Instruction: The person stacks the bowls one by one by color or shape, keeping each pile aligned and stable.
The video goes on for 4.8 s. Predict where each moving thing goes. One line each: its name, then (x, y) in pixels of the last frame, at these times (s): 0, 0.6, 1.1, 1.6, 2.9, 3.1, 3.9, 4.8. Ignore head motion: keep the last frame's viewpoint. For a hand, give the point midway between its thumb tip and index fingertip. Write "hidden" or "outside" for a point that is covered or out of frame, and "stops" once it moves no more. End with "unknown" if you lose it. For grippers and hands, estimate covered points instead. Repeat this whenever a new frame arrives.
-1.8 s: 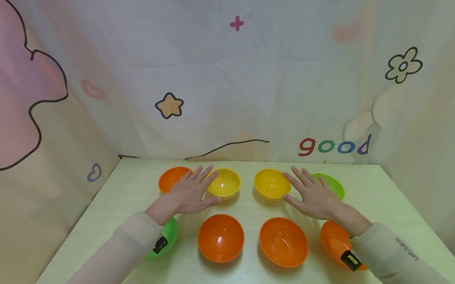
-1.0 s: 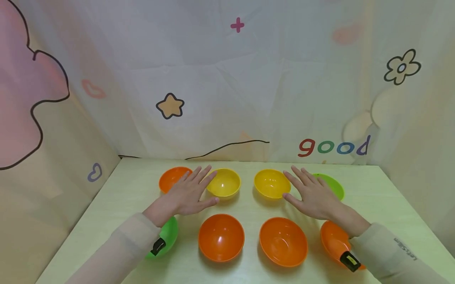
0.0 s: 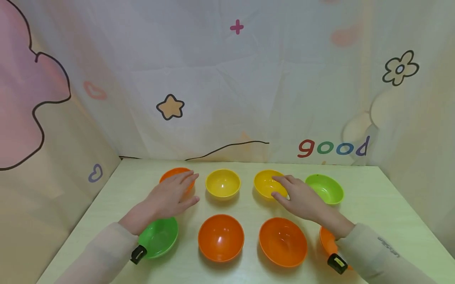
left hand: (202, 183) (186, 187) (172, 195) (165, 201) (162, 214) (161, 215) (159, 216) (166, 209)
right hand: (271, 184) (258, 190) (246, 197) (239, 202) (234, 214) stops

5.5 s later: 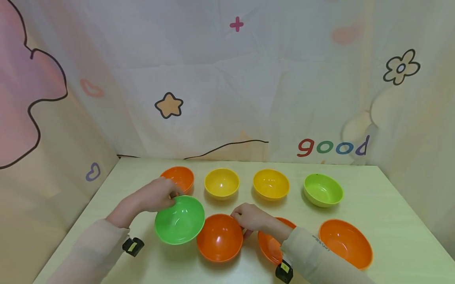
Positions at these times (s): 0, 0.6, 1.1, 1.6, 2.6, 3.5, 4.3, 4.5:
green plastic bowl: (179, 220) (200, 221) (212, 228) (215, 233) (219, 235) stops
left hand: (181, 198) (202, 198) (212, 205) (215, 209) (218, 211) stops

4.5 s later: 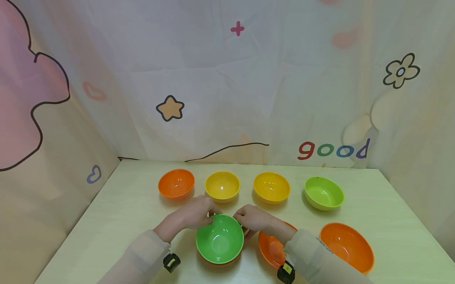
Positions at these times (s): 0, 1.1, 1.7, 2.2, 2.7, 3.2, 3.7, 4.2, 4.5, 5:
left hand: (219, 214) (217, 209) (209, 206) (204, 209) (204, 213) (205, 214) (207, 218) stops

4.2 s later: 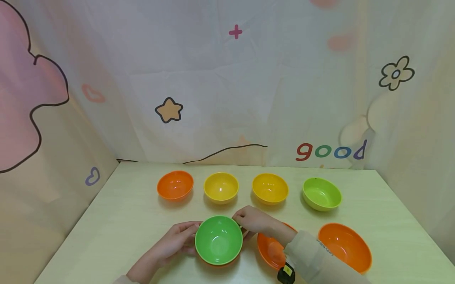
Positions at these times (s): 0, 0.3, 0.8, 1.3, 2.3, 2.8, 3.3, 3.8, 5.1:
right hand: (232, 218) (232, 218) (232, 218) (231, 218) (235, 207) (240, 208) (250, 207) (262, 206) (283, 217)

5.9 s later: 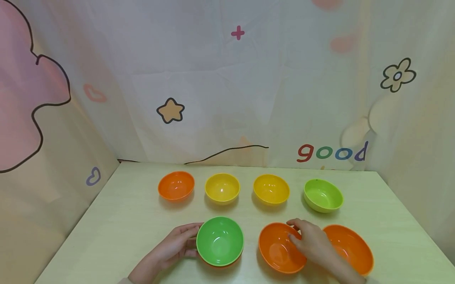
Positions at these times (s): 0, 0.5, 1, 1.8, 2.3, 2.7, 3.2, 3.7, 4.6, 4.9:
orange plastic bowl: (283, 248) (283, 248) (283, 248) (283, 248) (282, 248) (281, 247) (280, 245) (276, 236) (268, 225) (262, 224)
right hand: (285, 226) (286, 228) (287, 228) (287, 228) (287, 228) (287, 228) (285, 225) (282, 216) (274, 206) (269, 204)

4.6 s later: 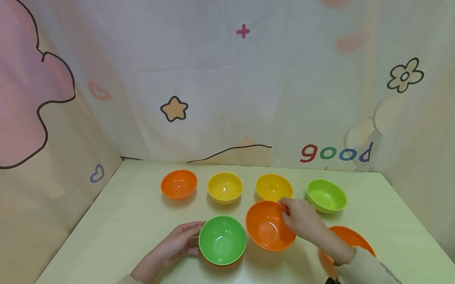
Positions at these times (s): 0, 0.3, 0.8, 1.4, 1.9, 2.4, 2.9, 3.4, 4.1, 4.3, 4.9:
orange plastic bowl: (271, 226) (265, 224) (253, 224) (237, 224) (230, 228) (225, 233) (223, 234) stops
right hand: (277, 206) (272, 204) (260, 204) (247, 204) (240, 206) (235, 208) (234, 209) (234, 209) (234, 210) stops

